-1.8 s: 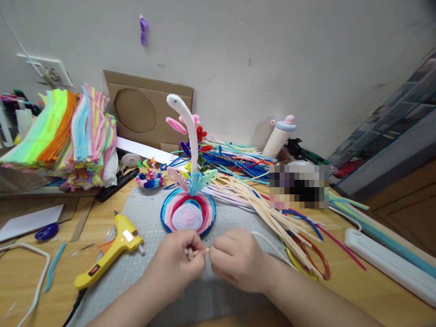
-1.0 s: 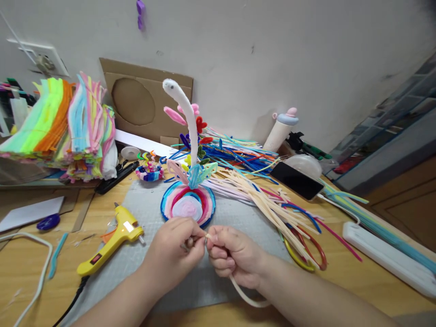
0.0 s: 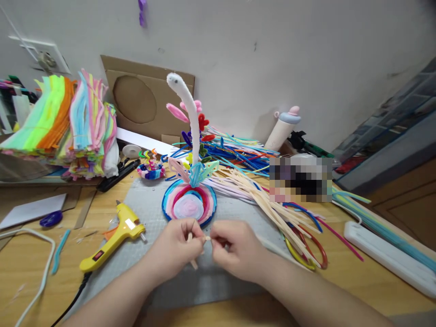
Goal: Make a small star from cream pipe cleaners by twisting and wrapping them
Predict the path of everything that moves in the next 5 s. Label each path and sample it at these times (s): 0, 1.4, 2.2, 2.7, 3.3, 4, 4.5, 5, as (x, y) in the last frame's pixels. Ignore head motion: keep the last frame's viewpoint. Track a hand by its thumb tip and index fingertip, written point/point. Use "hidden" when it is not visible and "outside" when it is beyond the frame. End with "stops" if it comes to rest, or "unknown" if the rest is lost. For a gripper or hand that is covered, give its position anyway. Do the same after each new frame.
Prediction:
cream pipe cleaner star: (191, 249) (185, 225) (116, 256) (116, 253) (117, 258) (119, 256) (108, 266) (90, 286)
left hand: (206, 239)/(203, 244) (187, 226)/(189, 214) (234, 239)/(252, 238) (235, 226)/(237, 225) (239, 223)/(230, 226) (230, 247)/(246, 239) (236, 247)/(254, 233) (233, 269)/(253, 262)
right hand: (213, 244)/(218, 251) (249, 196)/(241, 197) (227, 179)/(226, 183) (247, 226)/(233, 219) (242, 231)/(237, 233) (241, 222)/(246, 231) (245, 239)/(249, 238) (252, 262)/(261, 278)

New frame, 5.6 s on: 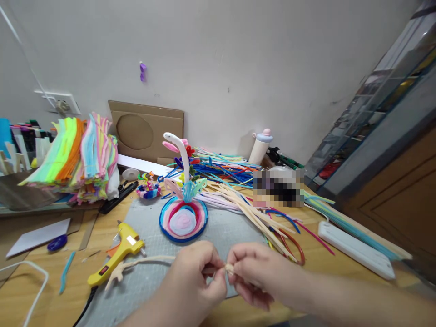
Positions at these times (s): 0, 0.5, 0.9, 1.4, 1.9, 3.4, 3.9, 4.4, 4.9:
cream pipe cleaner star: (117, 272) (120, 270) (120, 269) (122, 268) (121, 268) (123, 269) (121, 270) (119, 272) (157, 284)
long cream pipe cleaner: (231, 270) (252, 290) (233, 274) (271, 318) (235, 277) (242, 284) outside (278, 271) (275, 239)
left hand: (215, 271)/(218, 278) (218, 271)/(222, 285) (218, 276)/(221, 283) (217, 278)/(221, 283) (221, 282)/(224, 288) (225, 288)/(231, 293) (231, 282)/(234, 288) (226, 280)/(232, 286) (155, 276)/(154, 266)
right hand: (235, 270)/(239, 280) (234, 265)/(234, 282) (240, 291)/(247, 298) (232, 276)/(238, 274) (234, 275)/(237, 288) (241, 284)/(248, 295) (244, 275)/(247, 282) (245, 287)/(255, 301) (273, 240)/(273, 242)

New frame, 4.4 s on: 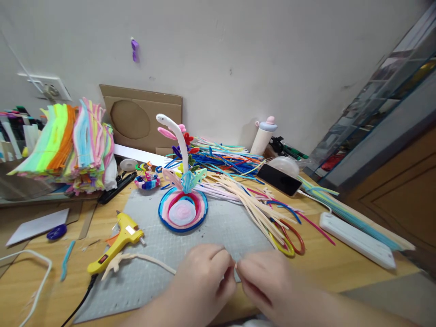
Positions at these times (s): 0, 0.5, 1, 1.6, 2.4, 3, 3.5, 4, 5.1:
cream pipe cleaner star: (114, 263) (156, 274) (158, 278) (188, 220) (194, 225) (193, 227) (196, 242) (195, 235) (194, 229)
long cream pipe cleaner: (279, 262) (276, 231) (313, 238) (311, 231) (290, 220) (293, 227) (289, 219) (288, 225) (287, 225)
left hand: (225, 271)/(231, 277) (154, 266)/(153, 256) (164, 282)/(159, 277) (195, 220)/(188, 220) (199, 227)/(194, 230) (197, 229)/(195, 230) (200, 248)/(198, 247) (198, 236)/(197, 240) (200, 234)/(195, 234)
right hand: (245, 279)/(254, 292) (274, 231)/(274, 234) (176, 267)/(170, 262) (196, 225)/(196, 227) (202, 228)/(200, 232) (204, 234)/(200, 236) (203, 235)/(199, 242) (202, 237)/(197, 236) (200, 230)/(199, 235)

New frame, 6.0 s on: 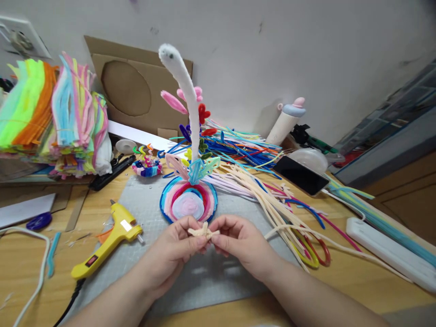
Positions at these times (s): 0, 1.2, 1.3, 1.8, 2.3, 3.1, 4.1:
cream pipe cleaner star: (204, 234) (203, 234) (203, 233) (201, 233) (207, 244) (206, 235) (212, 229)
long cream pipe cleaner: (349, 250) (342, 249) (342, 249) (342, 251) (341, 240) (330, 236) (322, 234)
left hand: (208, 237)/(200, 233) (213, 235)/(208, 237) (211, 232)/(206, 235) (211, 235)/(206, 234) (217, 251)/(211, 248) (213, 240)/(204, 236) (201, 219)/(209, 228)
right hand: (211, 239)/(211, 233) (209, 234)/(212, 236) (208, 235)/(210, 235) (217, 240)/(212, 242) (217, 244)/(214, 249) (212, 238)/(217, 238) (217, 226)/(220, 232)

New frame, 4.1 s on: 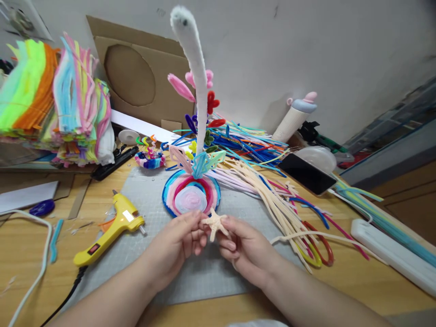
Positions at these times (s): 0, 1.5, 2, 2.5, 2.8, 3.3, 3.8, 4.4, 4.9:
cream pipe cleaner star: (215, 223) (215, 221) (215, 230) (218, 231) (209, 229) (206, 231) (204, 226) (203, 227) (202, 228)
long cream pipe cleaner: (334, 234) (337, 244) (340, 246) (358, 249) (362, 248) (370, 251) (363, 251) (351, 252) (344, 254)
right hand: (221, 221)/(223, 227) (220, 219)/(219, 227) (219, 232)/(222, 237) (222, 235)/(225, 237) (215, 231)/(215, 234) (215, 231)/(217, 236) (220, 236)/(211, 237) (214, 236)/(211, 238) (216, 243)/(209, 244)

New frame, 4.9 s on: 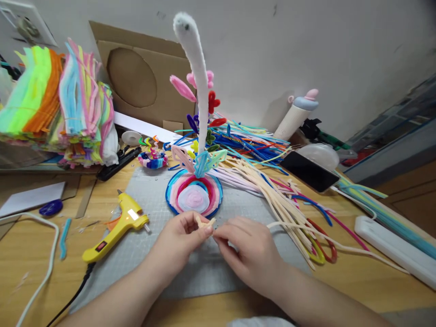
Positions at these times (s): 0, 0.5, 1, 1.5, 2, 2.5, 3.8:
cream pipe cleaner star: (205, 225) (212, 239) (210, 230) (212, 230) (209, 224) (210, 236) (210, 230)
long cream pipe cleaner: (346, 248) (343, 235) (340, 232) (338, 230) (337, 234) (332, 238) (329, 235)
left hand: (219, 225)/(207, 234) (215, 237)/(210, 236) (219, 236)/(206, 231) (219, 233)/(212, 233) (211, 221)/(207, 223) (219, 243)/(210, 242) (218, 231)/(211, 237)
right hand: (219, 240)/(212, 240) (222, 238)/(215, 240) (217, 234)/(217, 235) (222, 222)/(217, 234) (217, 232)/(221, 233) (221, 239)/(217, 240) (214, 233)/(221, 237)

